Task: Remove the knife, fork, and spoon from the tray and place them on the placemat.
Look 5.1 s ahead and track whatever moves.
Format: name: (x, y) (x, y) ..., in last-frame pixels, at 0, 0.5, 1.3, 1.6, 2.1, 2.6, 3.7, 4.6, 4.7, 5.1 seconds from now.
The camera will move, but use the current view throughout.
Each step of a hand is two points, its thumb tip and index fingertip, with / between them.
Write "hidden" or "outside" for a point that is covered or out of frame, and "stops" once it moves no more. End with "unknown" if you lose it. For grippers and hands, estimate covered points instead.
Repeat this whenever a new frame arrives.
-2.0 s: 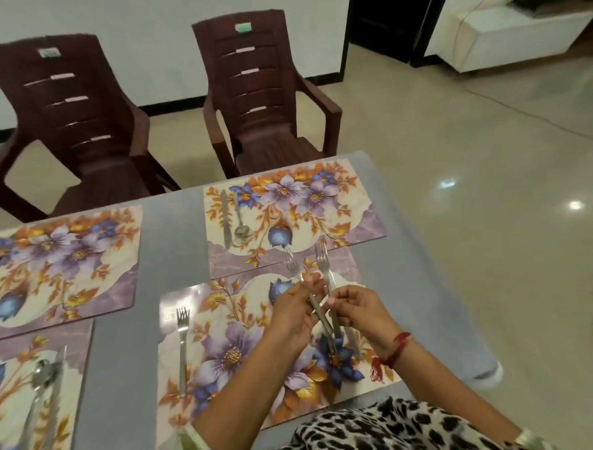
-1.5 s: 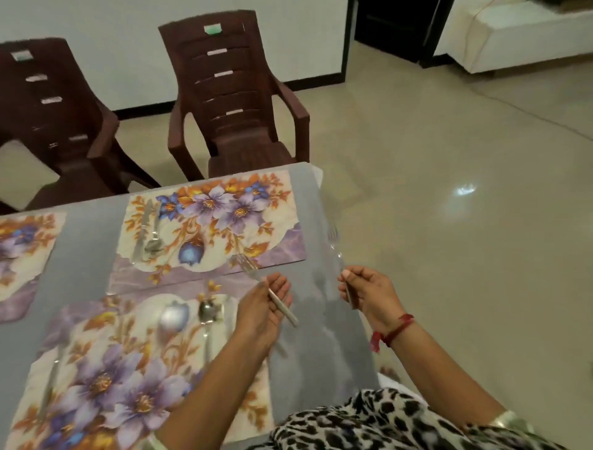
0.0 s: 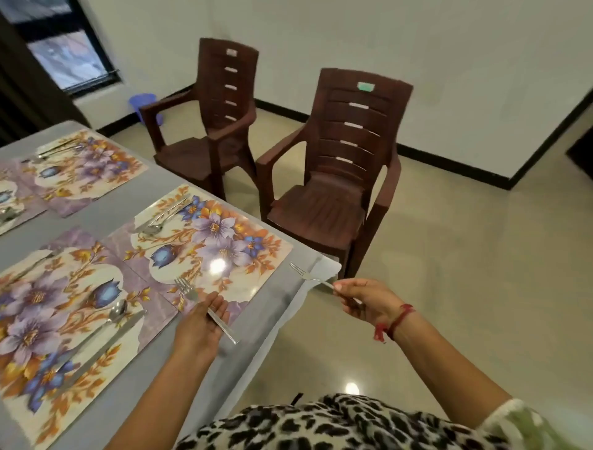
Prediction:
steel fork: (321, 281) (285, 230) (244, 274) (245, 272) (243, 273) (243, 273) (243, 273) hidden hidden hidden
steel fork: (207, 310) (223, 298) (250, 329) (256, 324) (221, 273) (180, 211) (92, 179) (111, 181) stops
left hand: (212, 299)/(222, 295) (213, 286)/(219, 281) (241, 328)/(238, 323) (250, 323)/(246, 316) (214, 269)/(211, 266) (173, 212)/(174, 204) (92, 176)/(90, 176) (95, 188)/(94, 192) (90, 191)/(89, 195) (54, 163)/(51, 163)
right hand: (333, 288)/(334, 286) (293, 232)/(287, 227) (251, 262)/(249, 263) (248, 259)/(250, 260) (190, 237)/(193, 231) (184, 195)/(189, 194) (105, 168)/(105, 170) (108, 164)/(108, 160) (102, 161)/(100, 156) (44, 142)/(44, 139)

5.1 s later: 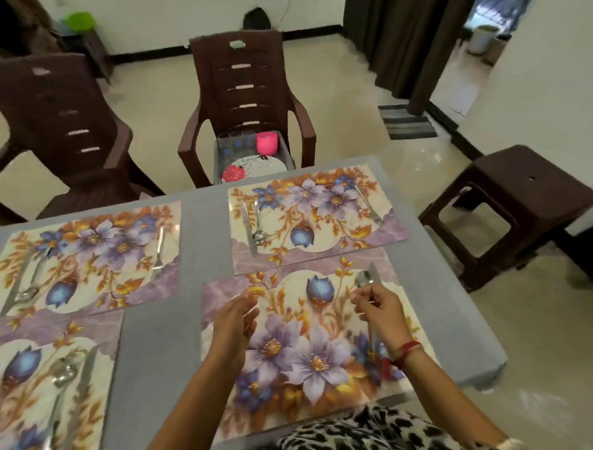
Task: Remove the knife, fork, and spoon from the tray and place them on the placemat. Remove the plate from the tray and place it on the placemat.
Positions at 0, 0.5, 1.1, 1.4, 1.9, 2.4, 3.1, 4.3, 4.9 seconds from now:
left hand: (249, 298)/(256, 294) (316, 280)/(325, 276) (400, 249)/(408, 246) (488, 207)/(496, 203) (480, 172)/(488, 167) (391, 129)/(394, 129) (312, 113)/(312, 107) (247, 177)/(237, 187) (245, 189)/(237, 201)
right hand: (354, 299)/(354, 300) (408, 285)/(408, 287) (474, 248)/(478, 249) (546, 200)/(550, 199) (540, 154)/(539, 156) (439, 99)/(439, 101) (319, 88)/(322, 84) (270, 161)/(272, 160) (271, 163)/(273, 164)

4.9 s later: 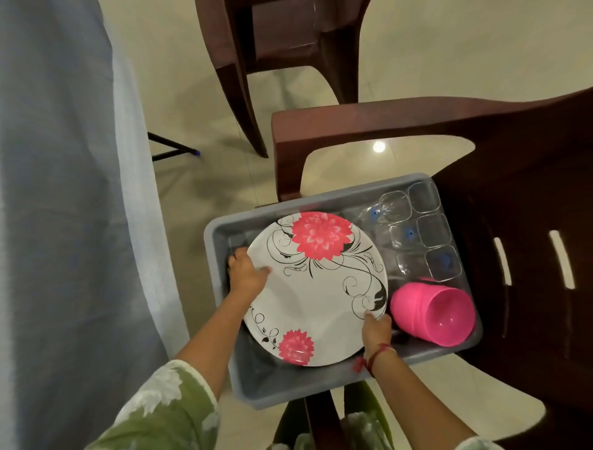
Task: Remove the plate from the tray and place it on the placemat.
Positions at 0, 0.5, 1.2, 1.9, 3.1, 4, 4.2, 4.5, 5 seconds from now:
white plate with pink flowers and black swirls: (315, 288) (315, 307) outside outside outside outside outside outside outside
left hand: (270, 268)/(246, 253) (222, 281)/(217, 266) outside outside outside outside outside outside outside
right hand: (366, 314)/(374, 313) (394, 326)/(400, 318) (324, 431)/(315, 400) outside outside outside outside outside outside

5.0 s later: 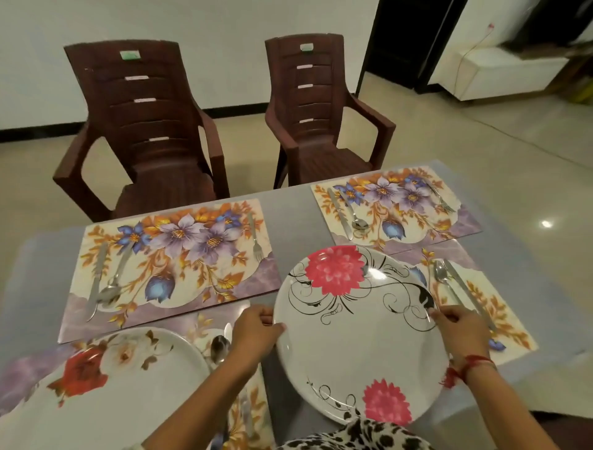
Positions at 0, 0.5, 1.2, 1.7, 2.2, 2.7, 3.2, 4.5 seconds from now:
white plate with pink flowers and black swirls: (361, 338) (425, 329) (426, 328) (429, 306) (503, 264) (512, 227) (512, 191) (399, 172)
left hand: (283, 326)/(280, 317) (362, 337)/(367, 326) (360, 339)/(368, 332) (366, 309)/(353, 305) (461, 278)/(452, 275) (483, 246)/(473, 241) (509, 217)/(504, 213) (439, 193)/(442, 195)
right hand: (429, 307)/(432, 313) (473, 296)/(473, 299) (471, 293)/(477, 300) (465, 267)/(470, 271) (517, 224)/(522, 226) (515, 192)/(519, 194) (496, 155)/(496, 155) (352, 157)/(350, 156)

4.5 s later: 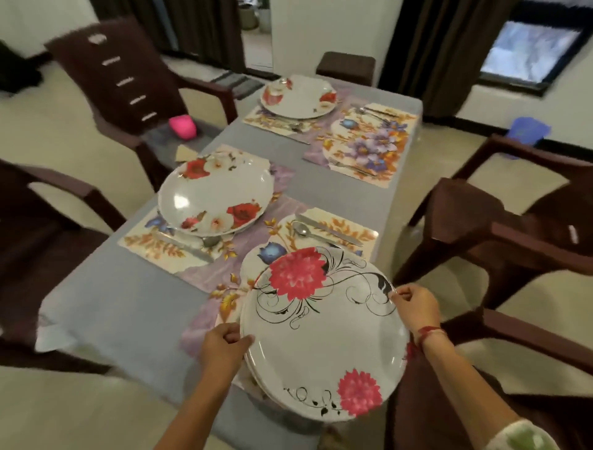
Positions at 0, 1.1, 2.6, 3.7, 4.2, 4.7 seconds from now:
white plate with pink flowers and black swirls: (324, 333) (319, 309) (376, 157) (371, 154) (364, 158) (364, 158)
left hand: (254, 342)/(249, 332) (268, 353)/(256, 351) (352, 163)/(350, 162) (355, 163)/(350, 164) (353, 120)/(344, 124) (377, 86)/(372, 85)
right hand: (389, 293)/(393, 295) (351, 246)/(353, 246) (397, 120)/(397, 121) (386, 114)/(384, 115) (390, 81)/(389, 80) (387, 68)/(387, 67)

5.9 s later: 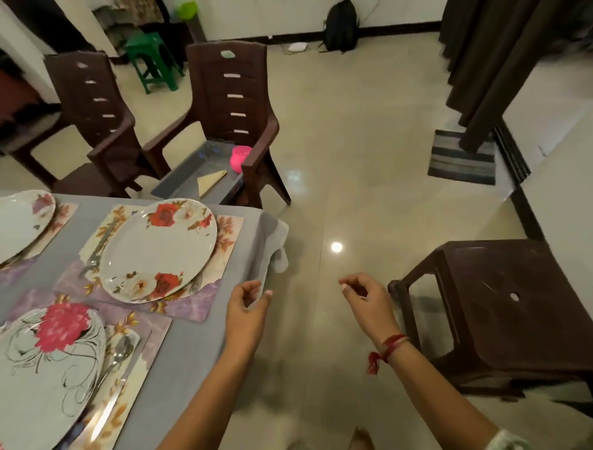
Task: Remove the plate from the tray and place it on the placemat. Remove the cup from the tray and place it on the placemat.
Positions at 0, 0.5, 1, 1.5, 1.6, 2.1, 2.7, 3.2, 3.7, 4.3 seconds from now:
left hand: (268, 290)/(260, 281) (256, 214)/(250, 211) (216, 137)/(213, 136) (208, 128)/(205, 130) (207, 123)/(203, 125) (187, 125)/(184, 128) (184, 132)/(182, 134) (205, 148)/(202, 147) (203, 148)/(200, 149) (200, 149)/(197, 149)
right hand: (343, 285)/(338, 282) (322, 205)/(317, 203) (259, 128)/(255, 128) (232, 109)/(228, 106) (229, 107)/(226, 107) (214, 106)/(211, 107) (209, 119)/(206, 120) (219, 137)/(221, 133) (215, 149)/(226, 139) (223, 142)/(219, 137)

